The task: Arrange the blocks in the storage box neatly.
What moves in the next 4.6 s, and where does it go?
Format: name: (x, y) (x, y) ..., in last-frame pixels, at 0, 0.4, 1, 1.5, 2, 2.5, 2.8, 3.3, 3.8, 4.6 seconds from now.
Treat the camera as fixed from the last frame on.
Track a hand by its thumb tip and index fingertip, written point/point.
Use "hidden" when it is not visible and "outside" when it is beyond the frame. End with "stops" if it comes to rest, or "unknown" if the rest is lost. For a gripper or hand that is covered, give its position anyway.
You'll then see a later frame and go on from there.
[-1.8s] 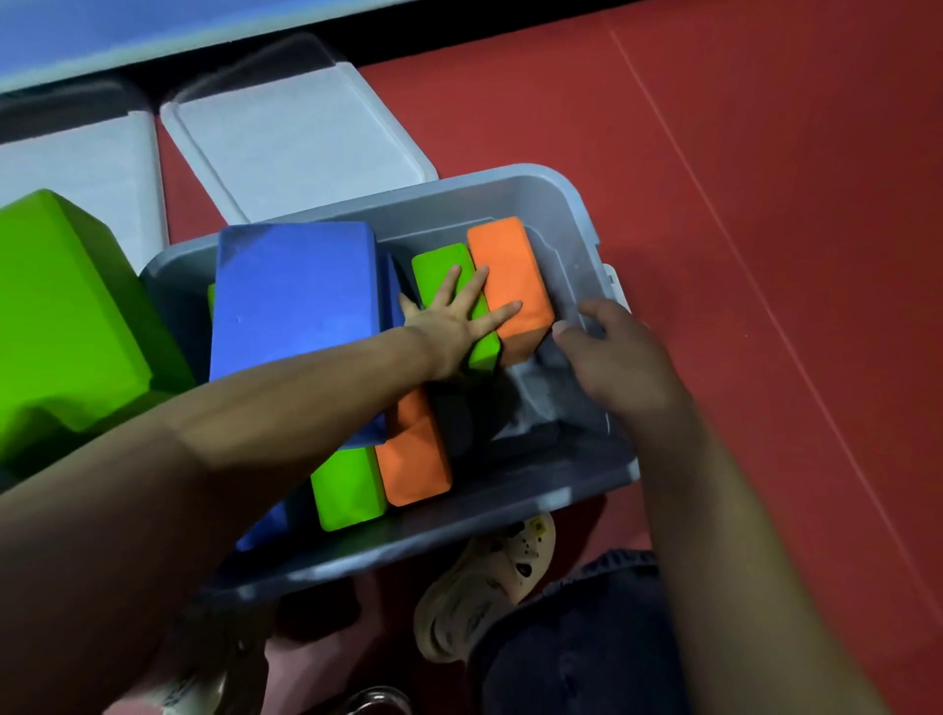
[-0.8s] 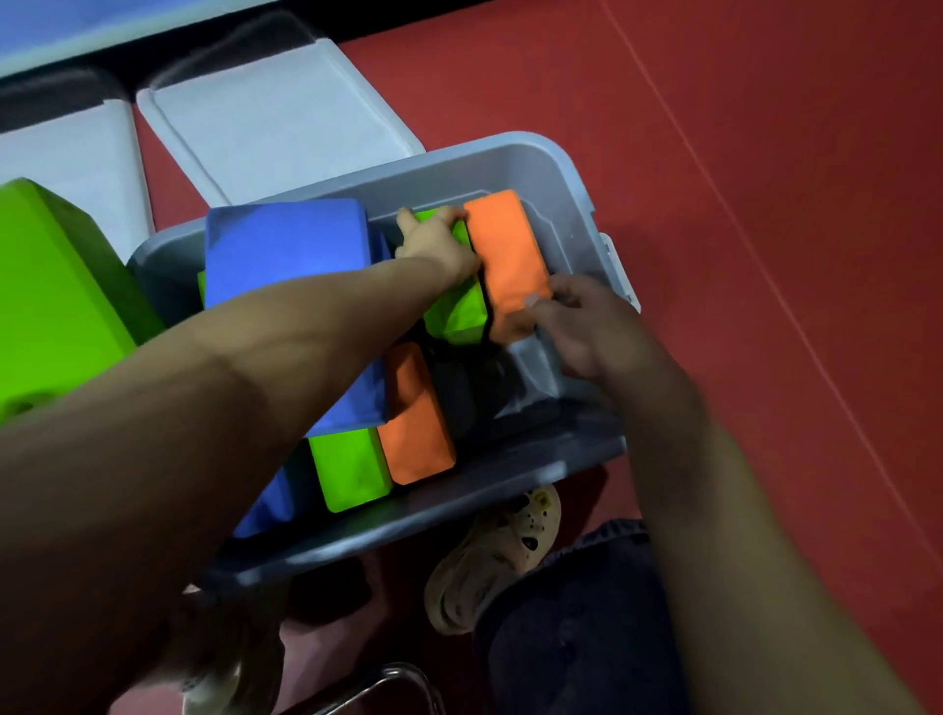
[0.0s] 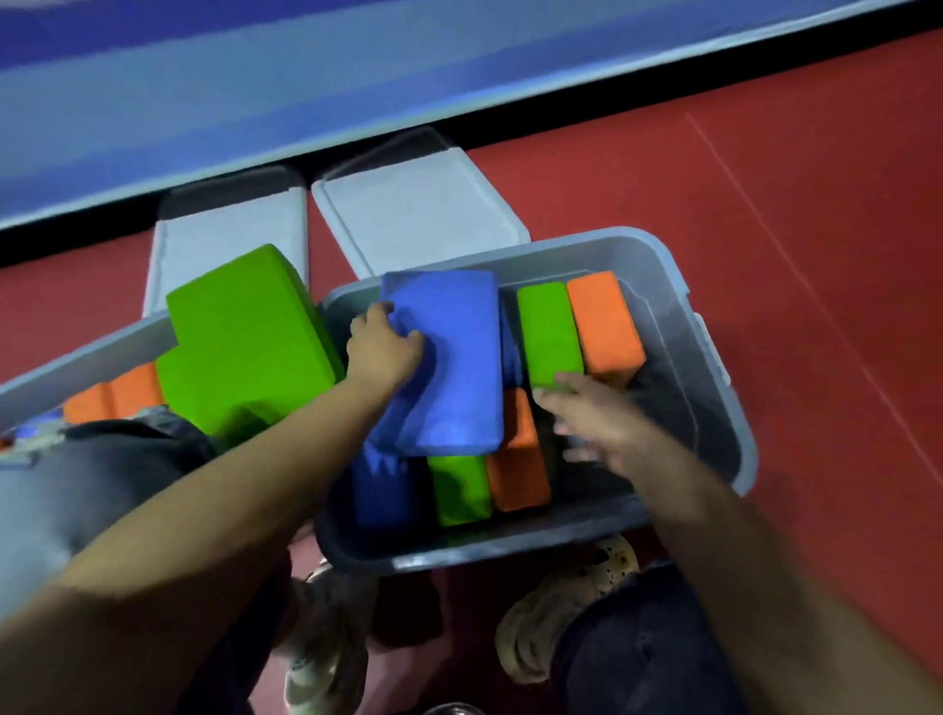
blue foam block: (443, 361) (408, 381) (497, 441) (465, 446) (484, 435) (609, 435) (577, 430) (561, 441) (553, 442) (546, 441)
green foam block: (250, 342) (250, 342) (272, 341) (296, 333) (327, 309) (470, 426) (441, 386) (463, 362) (465, 345) (626, 322)
left hand: (414, 333)/(390, 313) (403, 397)/(404, 396) (239, 365)/(244, 392) (287, 390)/(282, 426) (270, 334)/(277, 343) (423, 360)/(373, 343) (380, 315)/(347, 322) (396, 313)/(386, 334) (399, 329)/(391, 343) (636, 443)/(642, 452)
right hand: (532, 386)/(549, 373) (445, 416)/(474, 410) (545, 400)/(635, 319) (488, 434)/(548, 342) (524, 459)/(574, 332) (619, 435)/(662, 364) (581, 424)/(615, 366) (547, 465)/(572, 414) (537, 469)/(564, 418) (619, 383)/(743, 319)

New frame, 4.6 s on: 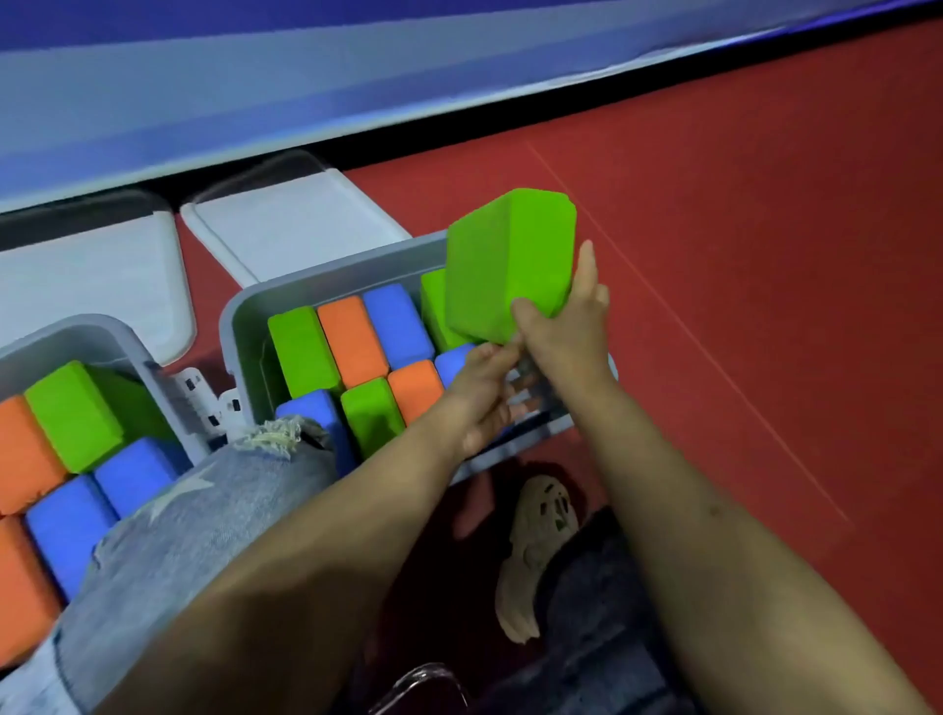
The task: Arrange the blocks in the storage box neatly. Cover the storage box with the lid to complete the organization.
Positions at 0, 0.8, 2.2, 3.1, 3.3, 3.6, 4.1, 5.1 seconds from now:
green foam block: (510, 265) (513, 364) stops
gray storage box: (74, 479) (74, 479) (74, 479) (74, 479) (74, 479) (74, 479) (20, 541) (82, 502)
left hand: (532, 349)/(537, 352) (484, 435)/(477, 429) (372, 350)/(411, 385) outside outside outside outside/(50, 533) outside
right hand: (513, 303)/(583, 248) (525, 407)/(550, 362) (504, 413)/(527, 350) (108, 442)/(145, 400) (43, 517)/(82, 468) (83, 540)/(119, 497) (158, 558)/(170, 530) outside

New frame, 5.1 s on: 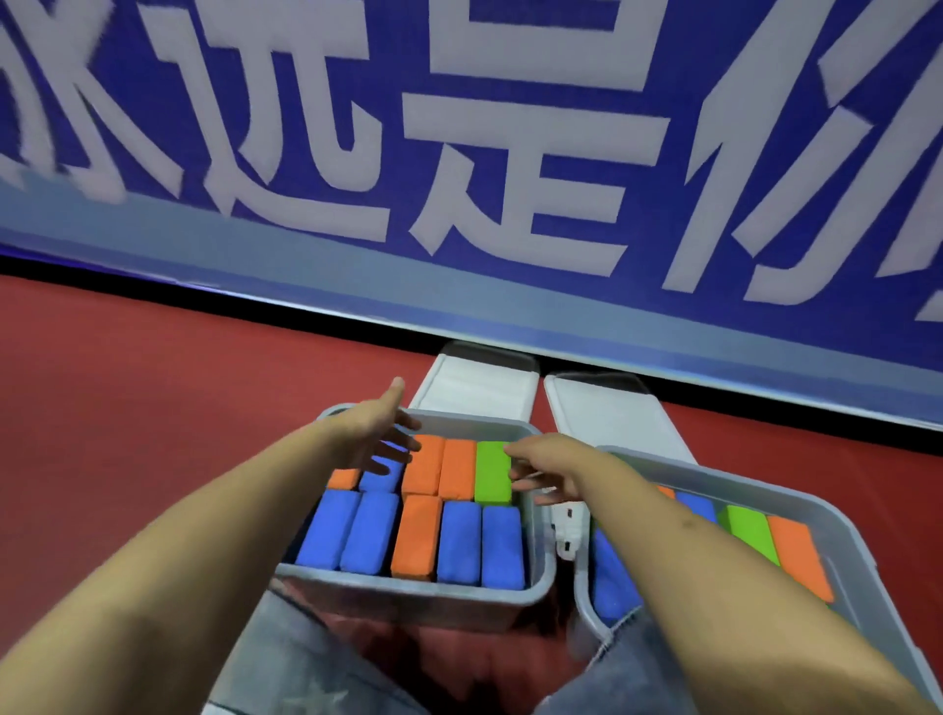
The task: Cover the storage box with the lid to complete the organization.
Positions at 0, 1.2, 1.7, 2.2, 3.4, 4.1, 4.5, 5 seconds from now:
white plastic lid: (477, 386) (481, 398) (484, 403) (479, 386) (396, 485) (440, 486) (431, 483) (421, 494)
left hand: (399, 379)/(420, 434) (428, 392)/(427, 417) (430, 398)/(432, 421) (424, 371)/(426, 386) (285, 464)/(293, 421) (325, 472)/(315, 451) (289, 487)/(290, 485) (279, 490)/(281, 466)
right hand: (502, 443)/(507, 458) (501, 429)/(518, 439) (506, 453)/(523, 454) (496, 407)/(502, 404) (467, 502)/(470, 517) (431, 563)/(427, 579) (434, 539)/(414, 577) (430, 560)/(413, 588)

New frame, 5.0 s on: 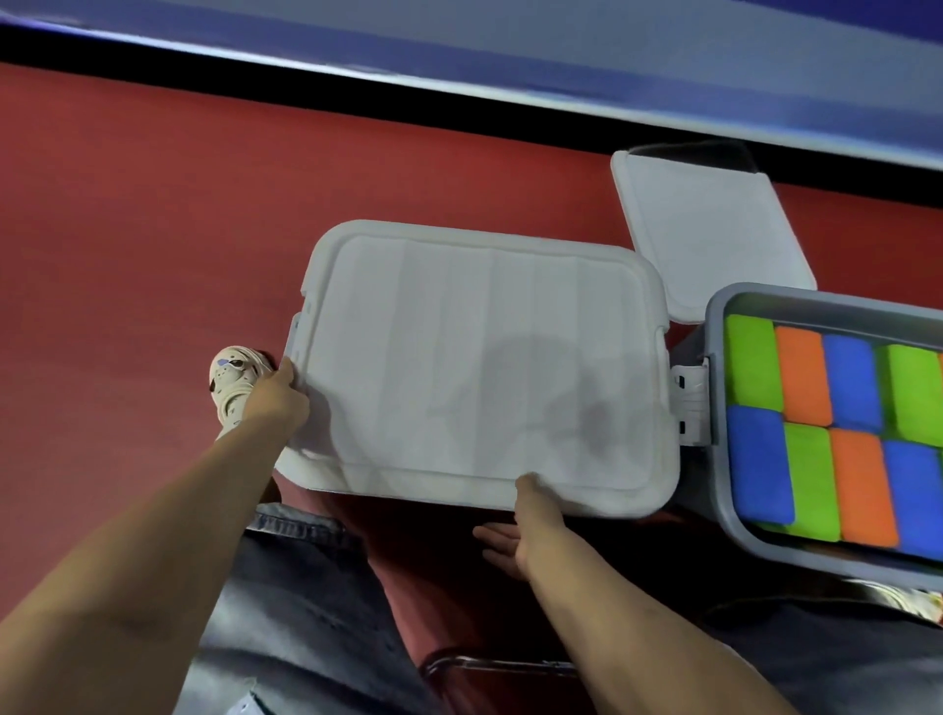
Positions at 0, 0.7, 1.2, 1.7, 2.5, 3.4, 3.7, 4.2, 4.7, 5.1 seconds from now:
white plastic lid: (483, 369) (488, 373) (486, 368) (458, 367) (400, 360) (366, 341) (375, 340) (384, 336) (368, 299) (368, 299)
left hand: (291, 394)/(284, 355) (312, 380)/(293, 368) (306, 375)/(284, 357) (327, 367)/(305, 335) (561, 375)/(554, 358) (544, 386)/(536, 358) (549, 398)/(525, 346) (580, 381)/(567, 321) (822, 404)/(837, 281) (931, 357)/(913, 266)
right hand: (520, 476)/(499, 505) (475, 438)/(460, 445) (506, 440)/(499, 440) (650, 431)/(678, 430) (613, 424)/(621, 405) (581, 385)/(605, 357) (587, 383)/(601, 366) (575, 392)/(593, 363) (932, 397)/(879, 409) outside

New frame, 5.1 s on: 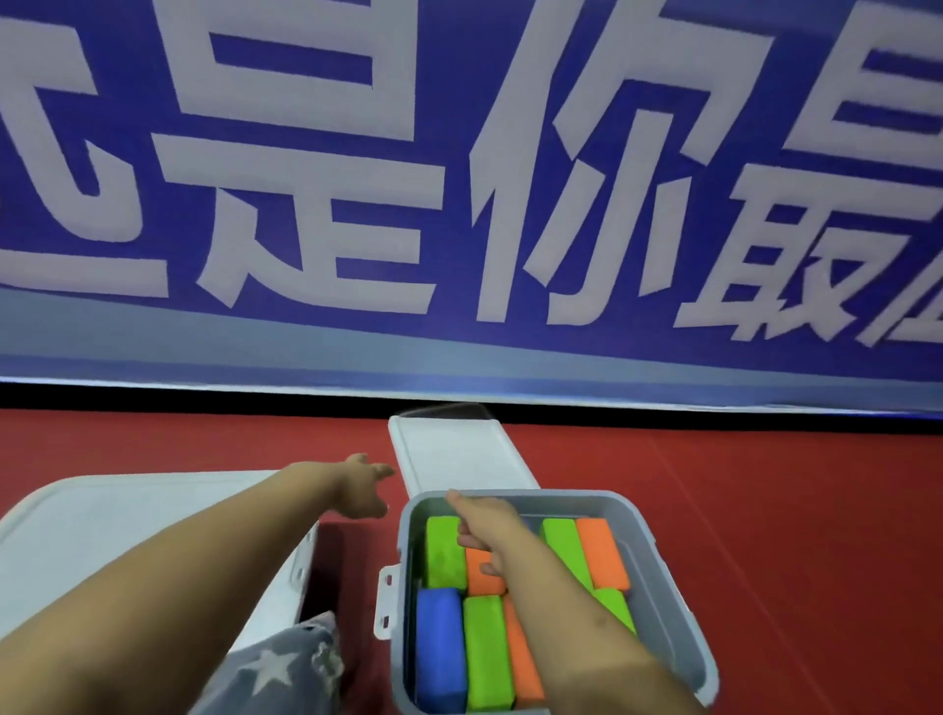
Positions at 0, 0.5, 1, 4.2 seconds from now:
white plastic lid: (460, 451) (460, 451) (460, 472) (536, 611)
left hand: (385, 504)/(390, 460) (436, 453)/(423, 459) (427, 494)/(425, 503) (413, 612)/(398, 591)
right hand: (448, 486)/(456, 506) (460, 460)/(467, 466) (462, 473)/(466, 470) (573, 641)/(617, 622)

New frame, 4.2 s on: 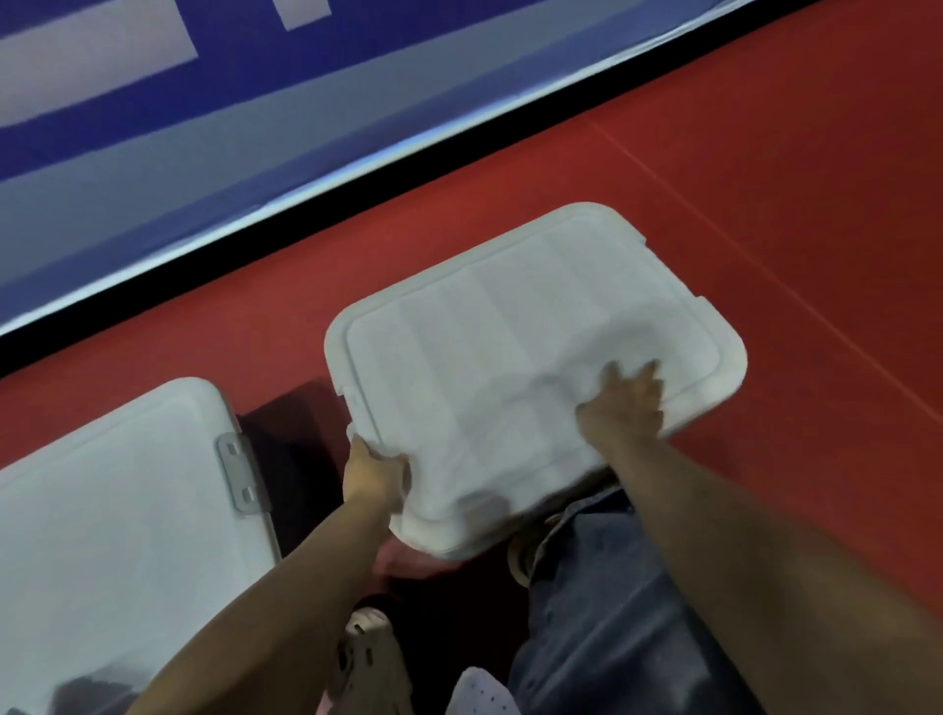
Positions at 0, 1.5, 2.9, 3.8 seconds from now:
white plastic lid: (533, 376) (543, 378) (477, 393) (483, 384)
left hand: (401, 459)/(376, 444) (405, 457)/(358, 444) (459, 424)/(441, 406) (530, 395)/(520, 361)
right hand: (589, 404)/(631, 360) (504, 431)/(520, 403) (591, 361)/(611, 341) (606, 328)/(630, 317)

